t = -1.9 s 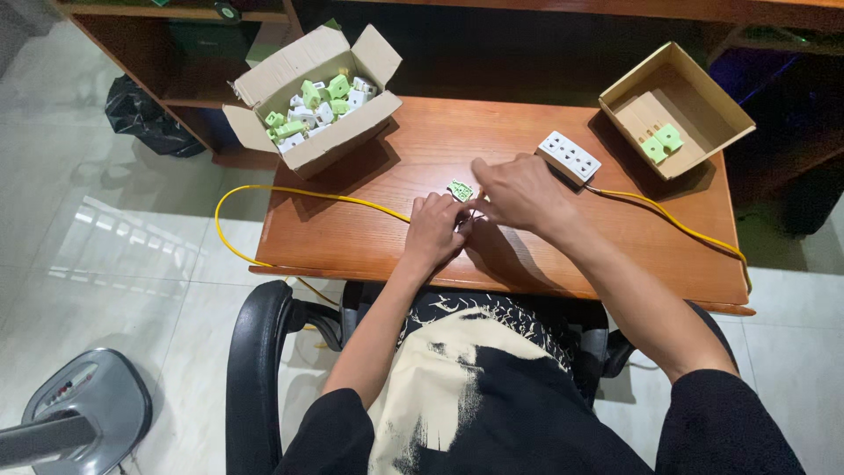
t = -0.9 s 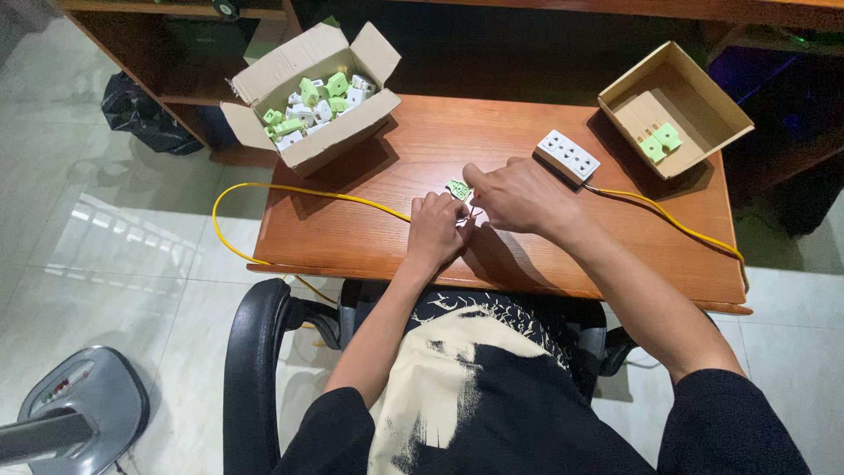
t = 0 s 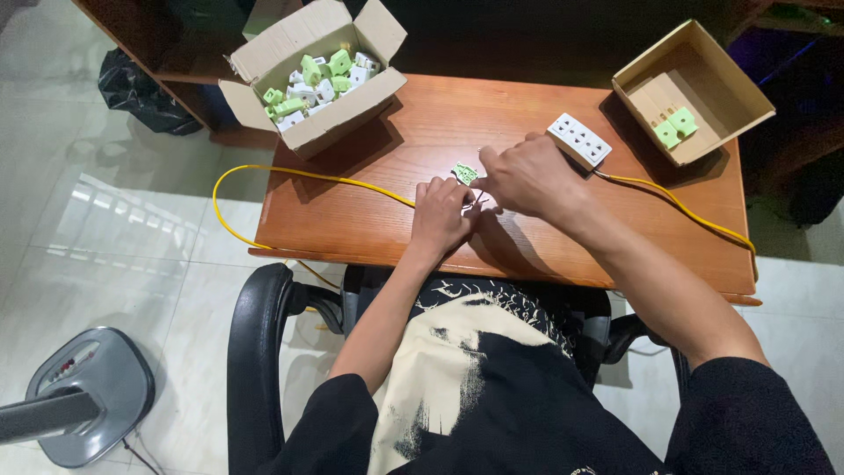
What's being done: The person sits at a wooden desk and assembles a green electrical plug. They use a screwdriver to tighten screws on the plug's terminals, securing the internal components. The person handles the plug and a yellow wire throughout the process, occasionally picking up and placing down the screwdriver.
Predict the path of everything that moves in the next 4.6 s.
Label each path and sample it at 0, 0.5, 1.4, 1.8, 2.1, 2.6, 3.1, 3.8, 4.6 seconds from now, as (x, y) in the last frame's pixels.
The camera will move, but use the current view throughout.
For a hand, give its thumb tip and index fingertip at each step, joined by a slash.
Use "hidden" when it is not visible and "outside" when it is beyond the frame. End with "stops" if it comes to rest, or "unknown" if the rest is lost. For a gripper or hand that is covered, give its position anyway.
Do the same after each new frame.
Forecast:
yellow-handled screwdriver: (481, 191) (479, 193) (477, 194) (475, 194) (475, 194) (479, 189) (474, 190) (475, 187) (500, 161)
right hand: (475, 183)/(498, 169) (482, 191)/(492, 166) (472, 197)/(478, 173) (477, 193)/(488, 172) (481, 191)/(492, 176) (479, 195)/(488, 176) (477, 193)/(487, 177) (480, 192)/(489, 177) (478, 192)/(495, 186)

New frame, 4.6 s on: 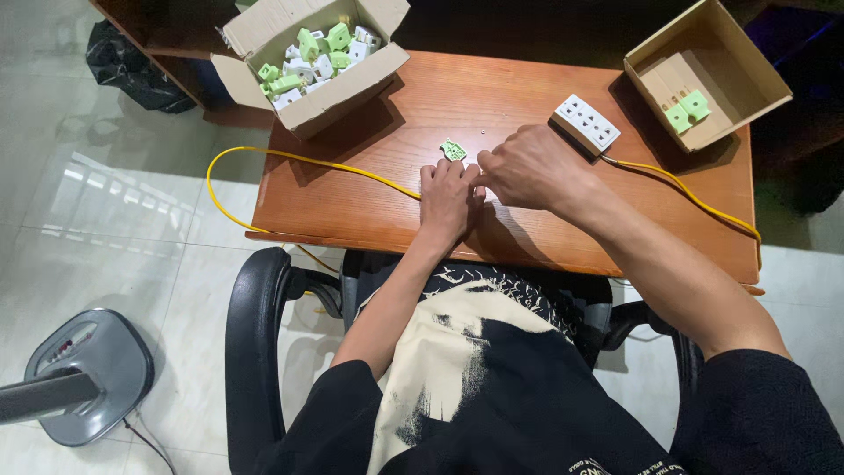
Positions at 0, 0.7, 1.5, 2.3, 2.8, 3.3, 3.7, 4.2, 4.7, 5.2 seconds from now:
yellow-handled screwdriver: (507, 145) (525, 126) (522, 139) stops
green plug base half: (452, 150) (452, 150) (452, 150) (452, 150) (460, 147) (460, 149) (456, 148) (478, 175) (478, 175) (470, 178)
yellow cable: (332, 165) (332, 163) (334, 163) (336, 162) (329, 159) (311, 147) (310, 146) (323, 150) stops
left hand: (483, 188)/(474, 181) (477, 195)/(481, 174) (475, 186)/(486, 171) (475, 183)/(485, 173) (462, 178)/(460, 157) (443, 161)/(449, 154) (445, 166)/(450, 154) (461, 175)/(467, 166) (464, 179)/(466, 167) (465, 194)/(472, 173)
right hand: (482, 176)/(500, 169) (524, 137)/(537, 133) (486, 183)/(483, 181) (487, 190)/(485, 191) (481, 192)/(479, 191) (473, 161)/(469, 151) (456, 163)/(456, 150) (482, 179)/(478, 169) (484, 171)/(475, 174) (487, 175)/(475, 180)

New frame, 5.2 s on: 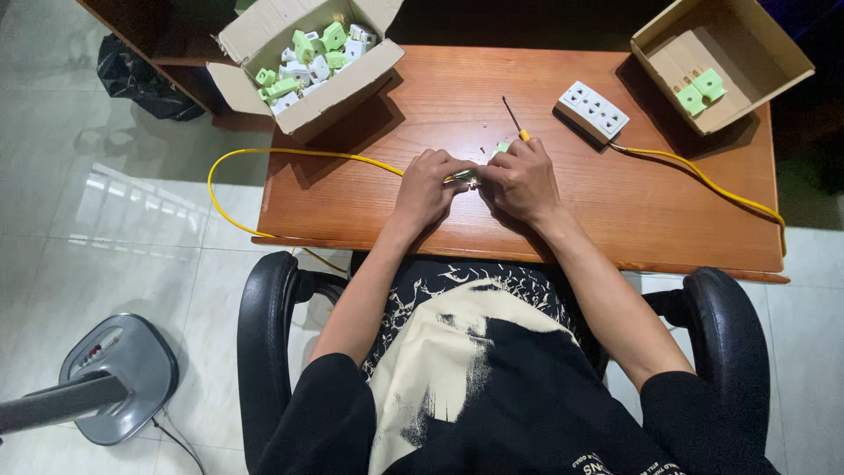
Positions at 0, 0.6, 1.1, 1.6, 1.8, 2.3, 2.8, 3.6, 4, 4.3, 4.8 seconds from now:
right hand: (490, 169)/(478, 174) (492, 166)/(479, 173) (494, 168)/(482, 172) (491, 177)/(484, 180) (494, 173)/(485, 179) (491, 168)/(485, 182) (489, 169)/(482, 179) (486, 187)/(484, 185) (485, 190)/(477, 185) (489, 189)/(479, 183) (493, 192)/(483, 184)

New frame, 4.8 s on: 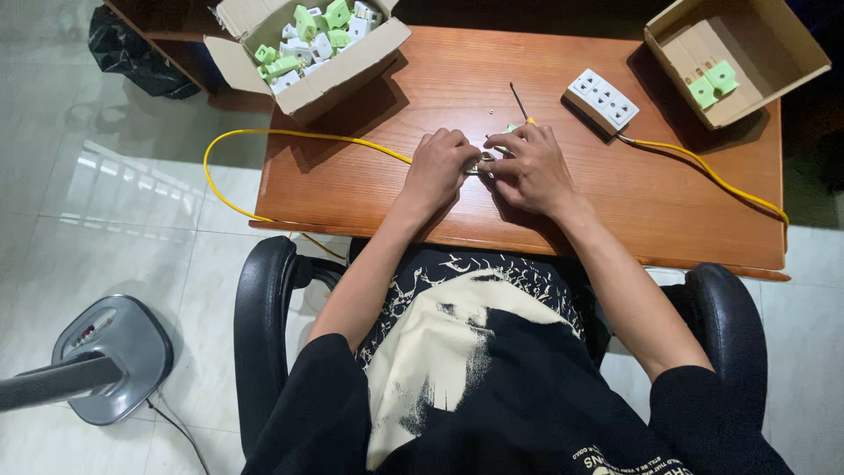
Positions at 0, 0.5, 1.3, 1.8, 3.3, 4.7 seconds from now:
left hand: (470, 162)/(477, 162) (470, 166)/(477, 165) (469, 178)/(469, 169) (470, 175)/(467, 170) (465, 182)/(472, 171) (491, 122)/(500, 133)

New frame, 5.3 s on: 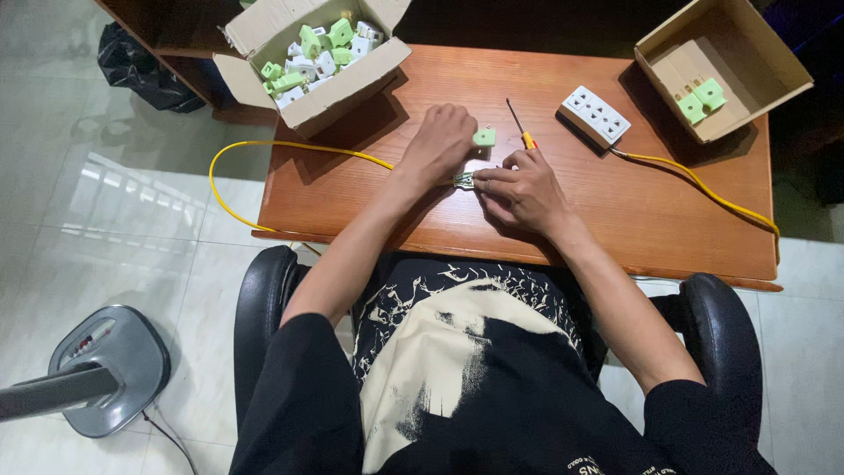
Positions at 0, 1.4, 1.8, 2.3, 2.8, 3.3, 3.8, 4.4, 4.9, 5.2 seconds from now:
green plug base half: (464, 181) (467, 183) (466, 184) (462, 184) (468, 184) (482, 178) (488, 184) (469, 169) (477, 161) (483, 148)
green plug cover half: (484, 137) (467, 177) (466, 178) (462, 180) (468, 180) (482, 174) (488, 181) (469, 166) (477, 158) (483, 146)
yellow cable: (327, 149) (325, 147) (323, 147) (321, 148) (323, 146) (339, 148) (344, 151) (332, 161) stops
left hand: (474, 145)/(468, 135) (459, 188)/(456, 176) (461, 189)/(457, 175) (460, 191)/(455, 181) (460, 196)/(456, 183) (477, 186)/(478, 172) (478, 193)/(481, 178) (473, 177)/(466, 165) (483, 172)/(474, 153) (487, 159)/(479, 141)
right hand: (482, 194)/(476, 186) (479, 183)/(474, 174) (473, 186)/(470, 176) (469, 181)/(469, 176) (472, 191)/(474, 173) (479, 180)/(494, 147) (478, 184)/(486, 176) (504, 156)/(501, 148) (503, 171)/(500, 177) (502, 169)/(502, 167)

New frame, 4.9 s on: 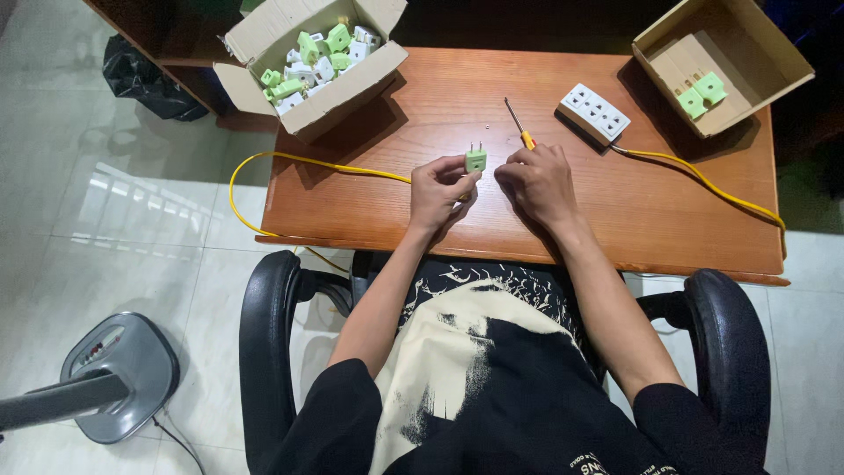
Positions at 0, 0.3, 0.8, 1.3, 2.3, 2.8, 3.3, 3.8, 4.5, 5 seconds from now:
left hand: (483, 175)/(473, 156) (486, 162)/(478, 144) (488, 162)/(479, 143) (492, 169)/(485, 151) (489, 174)/(484, 152) (491, 174)/(485, 154) (489, 171)/(485, 150) (477, 161)/(472, 145) (482, 164)/(480, 146) (482, 158)/(478, 137)
right hand: (503, 173)/(500, 180) (501, 171)/(502, 169) (486, 162)/(491, 162) (483, 157)/(491, 158) (479, 162)/(493, 143) (486, 157)/(496, 141) (480, 155)/(494, 127) (486, 136)/(482, 129) (490, 131)/(493, 131) (491, 145)/(485, 144)

